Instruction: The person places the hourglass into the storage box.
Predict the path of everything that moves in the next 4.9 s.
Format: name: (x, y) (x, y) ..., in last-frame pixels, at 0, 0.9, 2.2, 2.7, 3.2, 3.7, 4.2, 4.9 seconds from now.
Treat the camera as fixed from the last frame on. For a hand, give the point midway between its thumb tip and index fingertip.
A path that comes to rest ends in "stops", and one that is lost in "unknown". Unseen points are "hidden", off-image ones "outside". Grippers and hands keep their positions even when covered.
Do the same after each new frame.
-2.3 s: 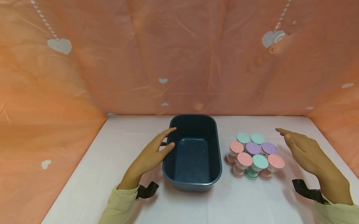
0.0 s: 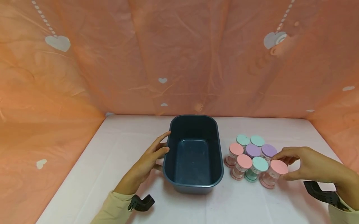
pink hourglass: (274, 174) (276, 172) (278, 170) (278, 171) (265, 160) (244, 149) (233, 145) (230, 141)
right hand: (275, 171) (277, 166) (277, 163) (277, 164) (265, 155) (244, 144) (231, 141) (229, 137)

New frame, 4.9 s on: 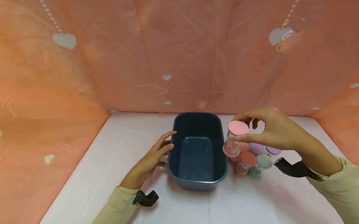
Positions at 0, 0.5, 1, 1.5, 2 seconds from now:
pink hourglass: (234, 138) (227, 133) (213, 134) (204, 138) (197, 138)
right hand: (233, 134) (225, 126) (209, 129) (198, 134) (192, 133)

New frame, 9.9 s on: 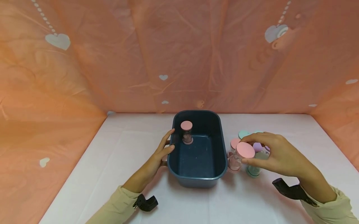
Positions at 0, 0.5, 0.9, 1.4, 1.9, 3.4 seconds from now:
pink hourglass: (240, 157) (242, 151) (246, 146) (246, 143) (240, 145) (223, 129)
right hand: (240, 155) (241, 147) (248, 140) (249, 138) (243, 137) (219, 123)

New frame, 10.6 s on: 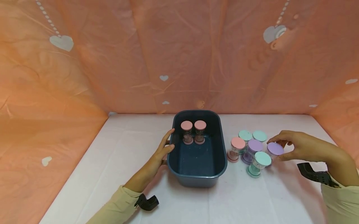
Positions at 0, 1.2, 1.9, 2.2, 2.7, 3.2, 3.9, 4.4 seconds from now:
purple hourglass: (271, 153) (272, 152) (271, 152) (273, 150) (283, 146) (286, 140) (272, 136) (265, 133)
right hand: (271, 153) (271, 152) (270, 151) (272, 147) (283, 140) (286, 132) (272, 130) (265, 129)

